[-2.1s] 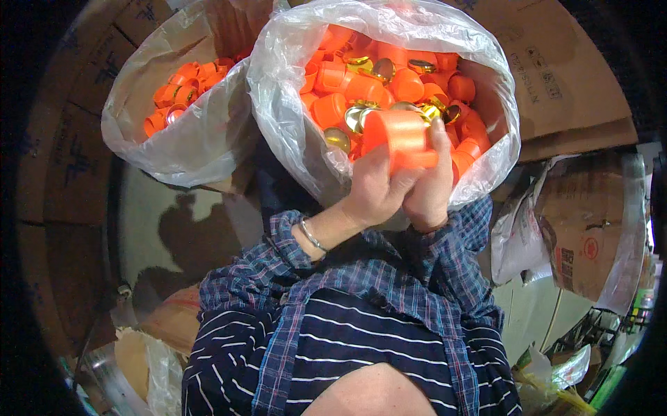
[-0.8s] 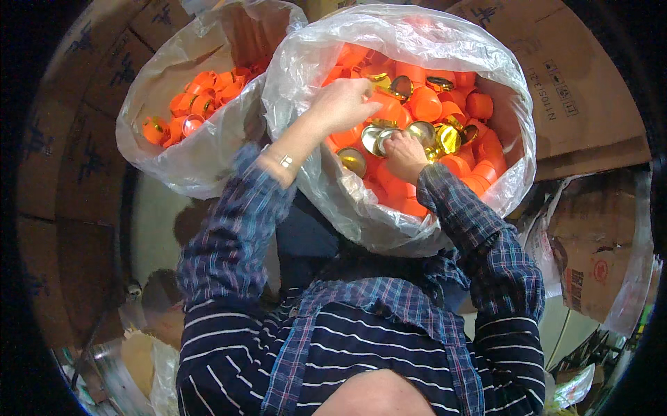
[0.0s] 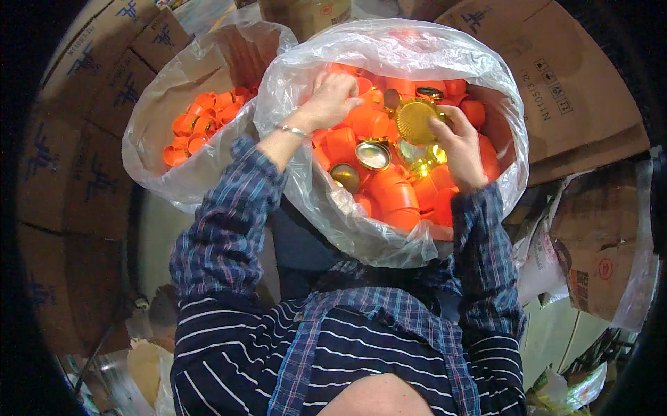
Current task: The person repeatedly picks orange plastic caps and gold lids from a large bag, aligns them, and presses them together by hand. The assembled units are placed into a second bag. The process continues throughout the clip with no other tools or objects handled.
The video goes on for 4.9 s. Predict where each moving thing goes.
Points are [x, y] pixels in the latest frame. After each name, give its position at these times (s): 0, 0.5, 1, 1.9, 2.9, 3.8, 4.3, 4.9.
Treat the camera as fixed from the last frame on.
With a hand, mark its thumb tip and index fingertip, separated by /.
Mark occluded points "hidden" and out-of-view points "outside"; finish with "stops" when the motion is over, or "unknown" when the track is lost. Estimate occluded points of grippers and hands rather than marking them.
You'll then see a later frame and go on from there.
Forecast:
orange plastic cap: [340, 75] [398, 169] [408, 167] [430, 179] [349, 164] hidden hidden hidden
gold lid: [417, 122] [422, 174] [434, 173] hidden [371, 164] hidden hidden hidden
orange plastic cap: hidden hidden hidden hidden hidden [334, 102] [378, 136] [406, 188]
gold lid: [372, 155] [372, 155] [372, 155] [372, 155] hidden [375, 152] [407, 133] [431, 186]
left hand: [356, 102]/[351, 98] [380, 142]/[397, 133] [398, 174]/[406, 165] [437, 221]/[433, 185] [325, 151]/[353, 144] [334, 114]/[334, 114] [356, 114]/[374, 108] [382, 161]/[402, 156]
right hand: [433, 120]/[432, 111] [419, 179]/[436, 143] [423, 172]/[426, 146] [465, 168]/[446, 154] [359, 154]/[375, 131] [375, 156]/[386, 149] [417, 117]/[409, 102] [427, 168]/[423, 147]

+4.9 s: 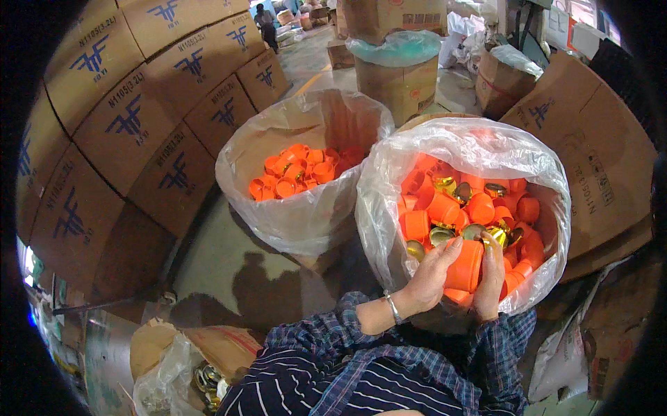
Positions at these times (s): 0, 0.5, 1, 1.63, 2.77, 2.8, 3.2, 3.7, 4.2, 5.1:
orange plastic cap: [464, 265] [463, 266] [462, 263] [466, 267] [459, 268] [457, 270] [436, 255] [294, 145] hidden hidden
gold lid: [484, 266] [482, 264] [481, 260] [474, 283] [473, 274] [470, 277] [448, 271] [308, 153] hidden hidden
gold lid: [441, 236] [441, 236] [441, 236] [441, 236] [441, 236] [441, 236] [441, 236] [441, 236] [443, 236] [475, 230]
left hand: [450, 240]/[465, 240] [457, 248]/[464, 244] [459, 234]/[473, 231] [475, 297]/[471, 250] [456, 244]/[476, 246] [452, 240]/[476, 246] [425, 235]/[452, 240] [290, 133]/[276, 134] [432, 226]/[416, 209] [433, 213]/[441, 201]
right hand: [484, 251]/[483, 234] [476, 265]/[489, 237] [471, 267]/[482, 238] [491, 249]/[478, 245] [461, 271]/[484, 246] [453, 276]/[479, 248] [428, 271]/[457, 239] [438, 228]/[449, 223] [449, 248]/[447, 239] [488, 220]/[484, 209]

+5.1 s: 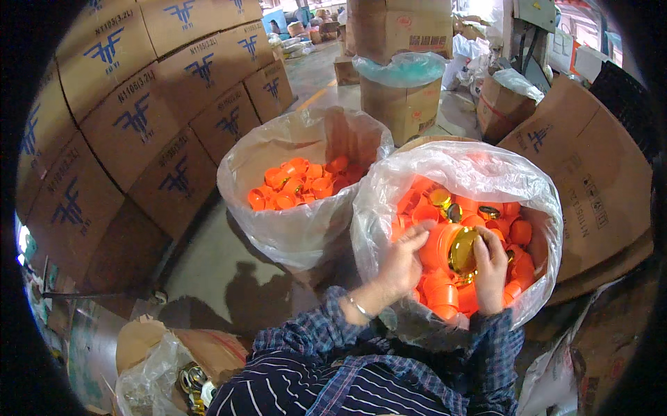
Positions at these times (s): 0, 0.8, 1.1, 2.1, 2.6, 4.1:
orange plastic cap: [438, 246] [437, 286] [437, 280] [458, 279] [453, 279] [463, 286]
gold lid: [465, 251] [451, 296] [451, 288] [464, 283] [471, 280] [467, 301]
left hand: [425, 232]/[433, 221] [444, 267]/[451, 255] [437, 269]/[439, 255] [464, 314]/[460, 289] [446, 263]/[458, 265] [465, 317]/[464, 276]
right hand: [479, 241]/[475, 231] [434, 296]/[463, 266] [438, 286]/[462, 262] [476, 279]/[471, 264] [458, 277]/[473, 260] [492, 262]/[472, 267]

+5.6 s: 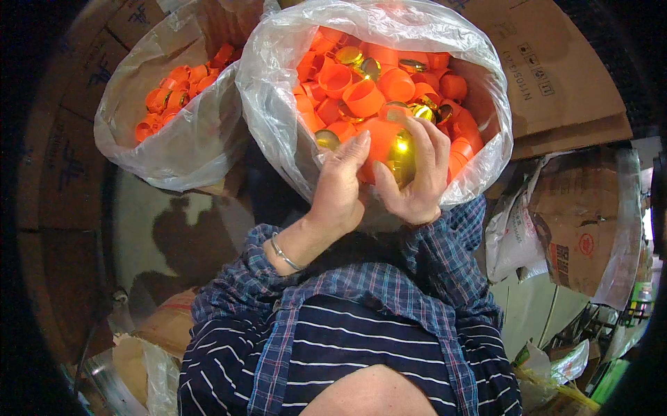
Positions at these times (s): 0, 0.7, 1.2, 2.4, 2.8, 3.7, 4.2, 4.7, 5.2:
orange plastic cap: [363, 98] [370, 94] [380, 82] [382, 160] [396, 151] [399, 155] [389, 147] [335, 133] [173, 92]
gold lid: [393, 112] [394, 117] [407, 73] [400, 160] [404, 163] [414, 170] [409, 153] [353, 148] hidden
left hand: [356, 130]/[378, 122] [376, 93]/[365, 80] [374, 63]/[387, 68] [368, 122]/[383, 121] [376, 128]/[390, 142] [416, 189]/[396, 141] [386, 132]/[393, 132] [319, 105]/[341, 106] [342, 81]/[332, 80]
right hand: [372, 162]/[409, 118] [392, 118]/[406, 106] [403, 76]/[407, 75] [380, 155]/[397, 128] [407, 132]/[405, 122] [434, 124]/[407, 126] [413, 137]/[415, 125] [332, 163]/[360, 111] [417, 117]/[419, 111]

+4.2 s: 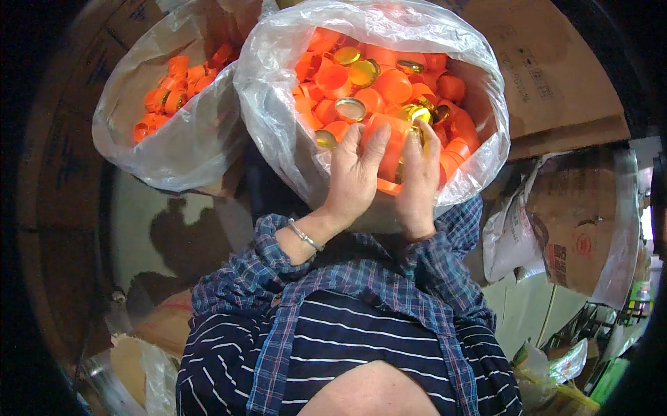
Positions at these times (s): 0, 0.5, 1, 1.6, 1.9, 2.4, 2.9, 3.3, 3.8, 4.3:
orange plastic cap: [387, 147] [332, 133] [172, 92] hidden hidden hidden hidden hidden hidden hidden
gold lid: [406, 153] [351, 148] hidden hidden hidden hidden hidden hidden hidden hidden
orange plastic cap: hidden hidden hidden [346, 86] [374, 70] [392, 136] [399, 152] [394, 157] [402, 163] [386, 141]
gold lid: hidden hidden [418, 119] [394, 114] [409, 111] [415, 143] [423, 149] [415, 162] [415, 189] [409, 148]
left hand: [384, 132]/[390, 132] [316, 105]/[339, 106] [339, 81]/[330, 81] [343, 87]/[339, 87] [362, 55]/[366, 63] [367, 110]/[384, 105] [383, 130]/[394, 128] [384, 134]/[398, 138] [412, 204]/[397, 145] [380, 126]/[386, 115]
right hand: [410, 137]/[412, 125] [330, 163]/[357, 111] [414, 117]/[417, 111] [400, 129]/[398, 122] [411, 111]/[410, 105] [421, 141]/[425, 107] [409, 156]/[423, 117] [420, 141]/[411, 121] [439, 138]/[415, 133] [404, 147]/[423, 116]

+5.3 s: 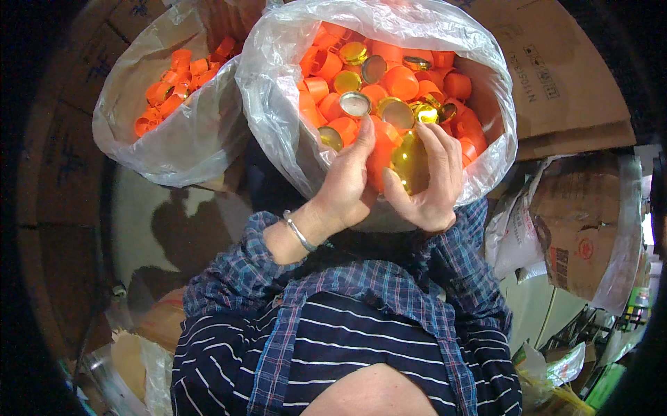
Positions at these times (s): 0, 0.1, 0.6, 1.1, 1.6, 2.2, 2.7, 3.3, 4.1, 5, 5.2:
orange plastic cap: [382, 153] [367, 143] [182, 63] hidden hidden hidden hidden hidden hidden hidden hidden
gold lid: [411, 162] [397, 147] hidden hidden hidden hidden hidden hidden hidden hidden hidden
orange plastic cap: hidden hidden hidden hidden [375, 114] [388, 146] [392, 149] [389, 146] [395, 146] hidden hidden
gold lid: [397, 115] [400, 110] [412, 87] [421, 70] [456, 154] [411, 162] [419, 153] [422, 140] [421, 141] hidden hidden
left hand: [358, 119]/[393, 119] [346, 103]/[378, 102] [309, 81]/[305, 73] [383, 133]/[395, 129] [382, 99]/[385, 103] [365, 110]/[376, 109] [378, 130]/[388, 124] [390, 141]/[397, 139] [391, 125]/[407, 128] [249, 52]/[246, 44] [362, 124]/[353, 113]
right hand: [385, 165]/[420, 123] [374, 160]/[405, 108] [353, 116]/[356, 108] [429, 66]/[432, 67] [473, 149]/[471, 136] [436, 152]/[441, 131] [421, 154]/[432, 123] [415, 141]/[422, 117] [408, 144]/[426, 115] [358, 119]/[360, 108] [357, 115]/[357, 107]

